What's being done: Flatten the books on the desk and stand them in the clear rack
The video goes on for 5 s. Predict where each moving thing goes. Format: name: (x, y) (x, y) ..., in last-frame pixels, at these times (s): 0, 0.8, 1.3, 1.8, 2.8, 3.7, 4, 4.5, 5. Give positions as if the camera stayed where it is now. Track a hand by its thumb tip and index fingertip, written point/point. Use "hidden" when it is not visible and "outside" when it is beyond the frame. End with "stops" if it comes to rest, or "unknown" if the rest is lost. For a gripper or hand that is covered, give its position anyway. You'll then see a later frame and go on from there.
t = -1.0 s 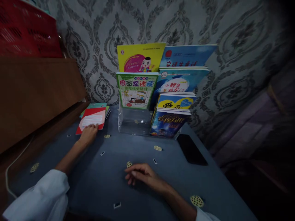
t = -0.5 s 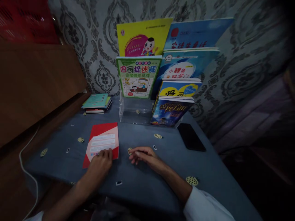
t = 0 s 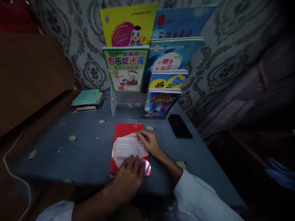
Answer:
left hand: (141, 175)/(142, 162) (122, 133)/(122, 127) (125, 133)/(125, 124) (141, 133)/(142, 125) (139, 133)/(144, 128) (140, 132)/(144, 126) (142, 134)/(145, 131) (139, 141)/(146, 140) (139, 150)/(147, 145)
right hand: (137, 133)/(134, 135) (136, 132)/(134, 124) (139, 131)/(135, 125) (144, 124)/(140, 119) (148, 133)/(142, 123) (143, 150)/(139, 141) (143, 150)/(139, 142) (145, 150)/(140, 146) (147, 156)/(142, 151)

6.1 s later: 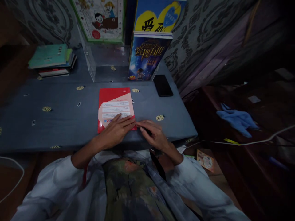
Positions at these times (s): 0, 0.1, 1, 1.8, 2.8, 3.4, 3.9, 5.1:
left hand: (125, 129)/(138, 123) (124, 130)/(137, 124) (130, 143)/(131, 130) (104, 144)/(107, 132) (103, 132)/(105, 133) (105, 125)/(107, 125) (106, 122)/(108, 119) (108, 122)/(109, 105)
right hand: (140, 128)/(133, 123) (141, 129)/(133, 124) (139, 134)/(129, 129) (133, 131)/(128, 132) (102, 130)/(95, 127) (99, 121)/(94, 119) (102, 115)/(94, 113) (119, 98)/(114, 93)

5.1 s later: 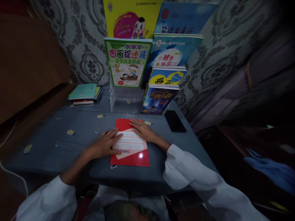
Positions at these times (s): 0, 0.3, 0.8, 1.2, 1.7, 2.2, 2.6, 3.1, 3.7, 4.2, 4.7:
red children's picture book: (130, 141) (130, 142) (126, 156) (125, 157) (122, 146) (139, 125) (135, 132) stops
left hand: (120, 152)/(122, 135) (119, 152)/(122, 135) (123, 147)/(127, 137) (125, 147)/(127, 137) (117, 127)/(123, 133) (124, 125)/(121, 122) (123, 128)/(119, 125) (122, 119)/(124, 117) (121, 119)/(124, 116) (125, 123)/(126, 115) (124, 123)/(125, 116)
right hand: (132, 129)/(128, 124) (139, 145)/(135, 134) (133, 186)/(129, 165) (121, 177)/(121, 165) (141, 150)/(138, 154) (151, 109)/(147, 114) (145, 121)/(143, 121) (146, 122)/(143, 119) (145, 122)/(142, 119) stops

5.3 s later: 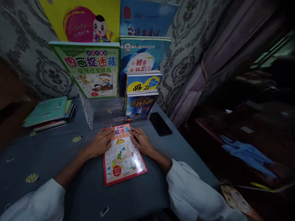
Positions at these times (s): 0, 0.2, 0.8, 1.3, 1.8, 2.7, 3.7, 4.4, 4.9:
left hand: (109, 141)/(116, 131) (114, 138)/(121, 130) (126, 132)/(132, 127) (128, 132)/(132, 127) (130, 137)/(133, 131) (129, 134)/(132, 129) (131, 142)/(135, 137) (133, 153)/(138, 146) (137, 169)/(143, 160)
right hand: (131, 137)/(127, 131) (131, 138)/(127, 131) (131, 136)/(127, 132) (132, 136)/(128, 134) (133, 146)/(129, 138) (137, 176)/(132, 145) (137, 175)/(131, 149) (136, 173)/(135, 161) (147, 170)/(142, 165)

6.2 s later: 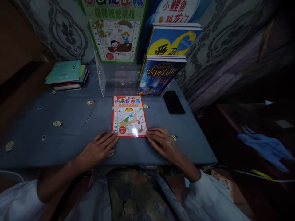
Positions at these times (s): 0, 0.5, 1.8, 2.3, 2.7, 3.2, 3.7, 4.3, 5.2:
left hand: (113, 149)/(120, 139) (110, 148)/(114, 140) (111, 144)/(115, 139) (119, 111)/(121, 106) (120, 106)/(122, 101) (119, 106)/(120, 99) (118, 106)/(119, 98) (122, 113)/(120, 105) (120, 109)/(120, 103)
right hand: (149, 139)/(143, 137) (116, 148)/(110, 139) (117, 105)/(111, 102) (119, 102)/(114, 100) (132, 103)/(126, 100) (138, 104)/(134, 99) (137, 116)/(137, 107) (136, 125)/(137, 114) (134, 128)/(136, 116)

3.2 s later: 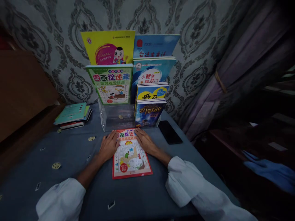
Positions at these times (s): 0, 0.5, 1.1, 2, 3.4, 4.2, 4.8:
red children's picture book: (130, 152) (130, 152) (130, 152) (130, 152) (126, 155) (121, 161) (121, 161)
left hand: (118, 140)/(119, 133) (117, 140)/(118, 132) (122, 148)/(119, 138) (120, 144)/(119, 137) (119, 139)/(117, 136) (116, 143)/(115, 136) (125, 153)/(126, 141)
right hand: (136, 137)/(132, 131) (137, 149)/(136, 139) (137, 161)/(137, 148) (135, 165)/(135, 150) (136, 147)/(133, 139) (138, 141)/(138, 142) (139, 142)/(138, 143)

